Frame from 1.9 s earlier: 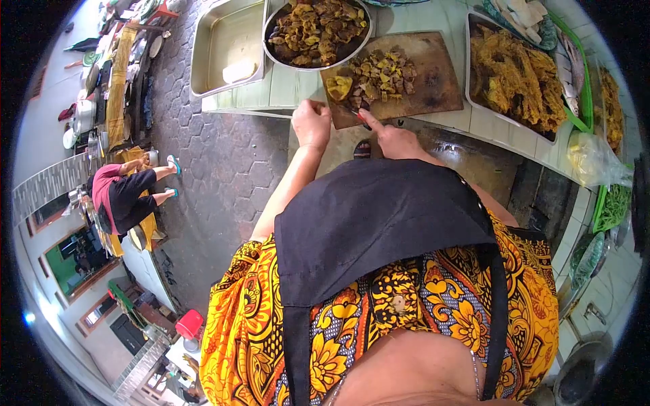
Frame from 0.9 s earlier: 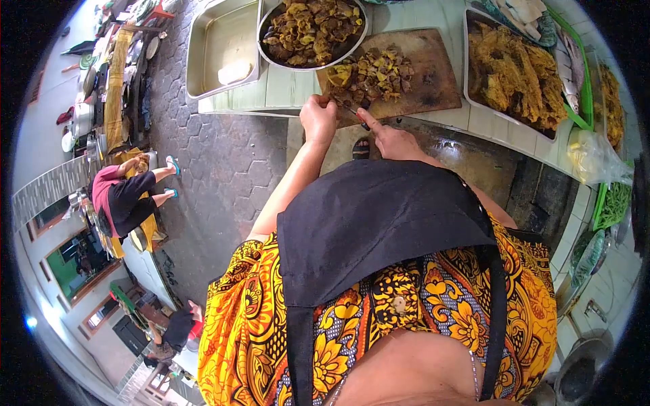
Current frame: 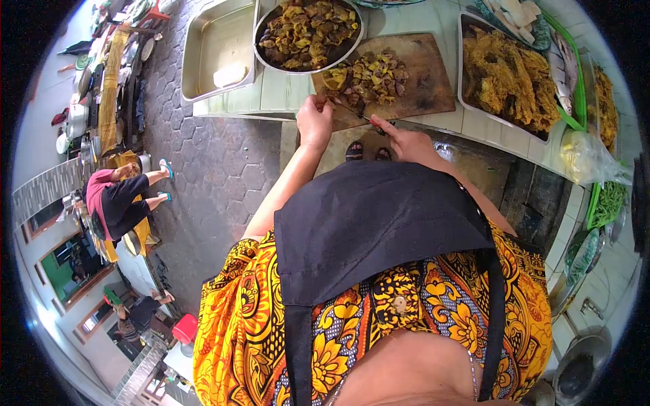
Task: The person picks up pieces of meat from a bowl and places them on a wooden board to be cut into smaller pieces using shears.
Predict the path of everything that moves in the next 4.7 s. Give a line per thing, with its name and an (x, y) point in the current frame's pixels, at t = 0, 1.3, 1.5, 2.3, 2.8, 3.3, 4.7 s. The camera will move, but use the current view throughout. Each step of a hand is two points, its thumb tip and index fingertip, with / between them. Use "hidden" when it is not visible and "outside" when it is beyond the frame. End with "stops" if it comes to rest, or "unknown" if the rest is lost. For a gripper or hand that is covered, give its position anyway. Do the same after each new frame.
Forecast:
red-handled knife: (368, 120) (363, 117) (359, 124) (363, 120) (370, 106) (368, 114) (366, 106)
large yellowish meat piece: (334, 78) (334, 85) (332, 90) (339, 100) stops
left hand: (329, 102)/(323, 101) (325, 84)/(323, 84) (320, 85)/(320, 84) (326, 106)/(327, 92) (325, 105)/(329, 95) (339, 103)/(332, 94) (334, 100)/(325, 81)
right hand: (394, 144)/(375, 117) (387, 141)/(374, 113) (380, 145)/(366, 119) (384, 142)/(369, 115) (387, 129)/(378, 101) (387, 140)/(379, 109) (394, 130)/(371, 105)

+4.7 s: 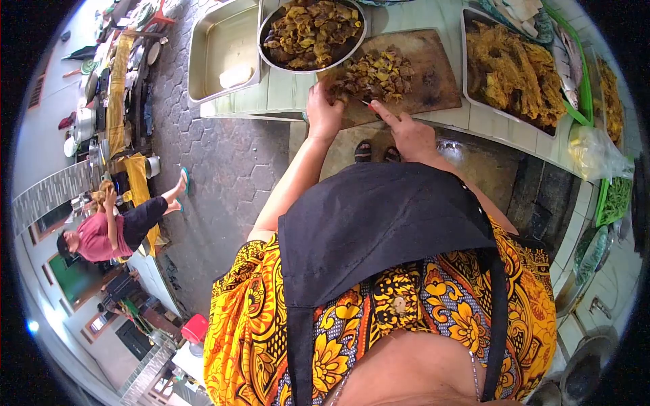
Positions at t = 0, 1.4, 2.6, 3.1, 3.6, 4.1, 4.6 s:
red-handled knife: (370, 105) (363, 104) (361, 114) (355, 119) (360, 118) (372, 122) (363, 120)
large yellowish meat piece: (336, 95) (336, 101) (332, 105) (330, 109) (334, 106) (339, 105) (339, 110)
left hand: (338, 99)/(328, 81) (337, 107)/(333, 95) (334, 108)/(324, 100) (335, 115)/(326, 108) (332, 113)/(324, 107) (335, 112)/(333, 100) (336, 109)/(332, 104)
right hand: (398, 128)/(374, 103) (385, 125)/(372, 98) (384, 139)/(368, 110) (378, 138)/(359, 112) (391, 142)/(366, 114) (400, 147)/(381, 117) (386, 145)/(372, 114)

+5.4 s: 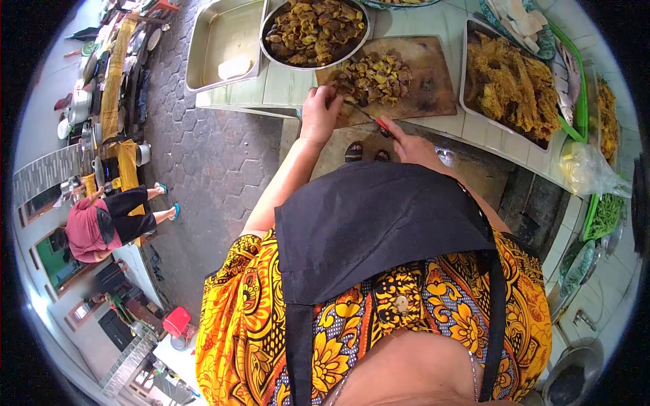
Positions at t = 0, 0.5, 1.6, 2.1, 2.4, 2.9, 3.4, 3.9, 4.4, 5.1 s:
red-handled knife: (375, 121) (366, 120) (368, 120) (361, 117) (364, 113) (357, 115) (372, 122) (355, 120) (371, 129) (363, 126)
left hand: (340, 101)/(333, 92) (336, 119)/(333, 105) (339, 111)/(332, 104) (334, 113)/(330, 104) (335, 112)/(329, 104) (335, 110)/(331, 104) (336, 109)/(330, 104) (336, 116)/(329, 111) (336, 113)/(329, 108) (327, 104)/(326, 98)
right hand: (397, 146)/(386, 116) (389, 147)/(380, 116) (398, 151)/(377, 119) (383, 143)/(367, 113) (384, 140)/(367, 110) (380, 144)/(360, 114) (397, 150)/(378, 120) (378, 145)/(362, 117) (397, 151)/(377, 121) (388, 151)/(374, 120)

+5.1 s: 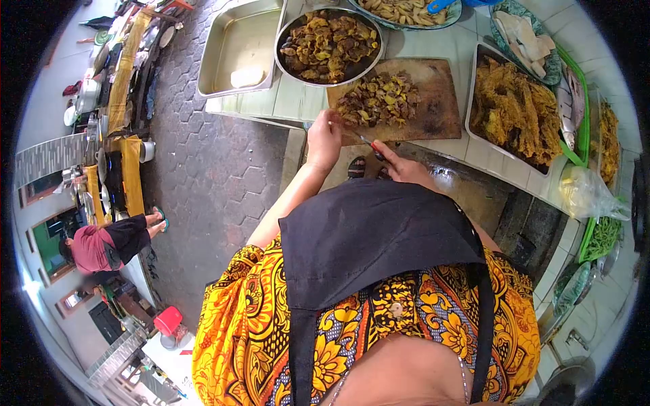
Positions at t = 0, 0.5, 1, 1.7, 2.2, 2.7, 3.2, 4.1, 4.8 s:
red-handled knife: (370, 145) (359, 137) (371, 124) (362, 131) (370, 129) (368, 126) (359, 134) (381, 126) (369, 134)
large yellowish meat piece: (337, 122) (344, 107) (334, 108) (339, 123) (334, 124) (337, 120) (334, 123) hidden hidden
left hand: (337, 121)/(336, 115) (345, 112)/(344, 100) (339, 112)/(335, 113) (340, 128)/(337, 119) (338, 128)/(333, 120) (340, 126)/(337, 116) (337, 128)/(333, 122) (355, 102)/(352, 91) (338, 70)/(326, 61)
right hand: (392, 170)/(380, 140) (376, 160)/(363, 132) (385, 149)/(377, 120) (381, 156)/(367, 127) (390, 153)/(377, 126) (385, 154)/(376, 125) (380, 162)/(366, 132) (396, 151)/(390, 123) (392, 159)/(379, 131)

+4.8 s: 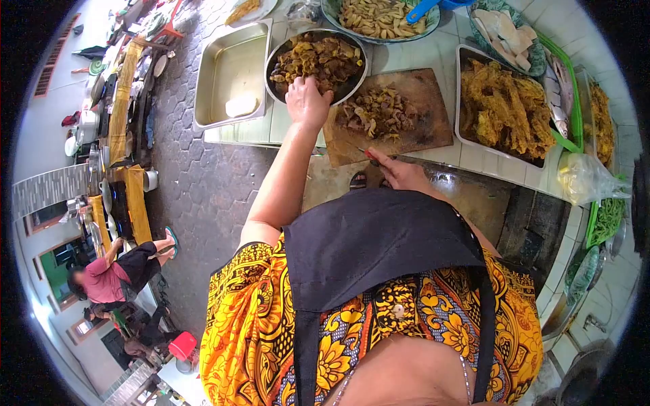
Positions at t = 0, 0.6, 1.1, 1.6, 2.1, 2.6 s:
small yellow-brown meat chunk: hidden (325, 85) (325, 95) (342, 85) (340, 89) (327, 137)
left hand: (328, 92)/(315, 85) (322, 89)/(318, 75) (327, 103)/(327, 90) (343, 94)/(340, 84) (334, 85)/(332, 85) (335, 138)/(328, 136)

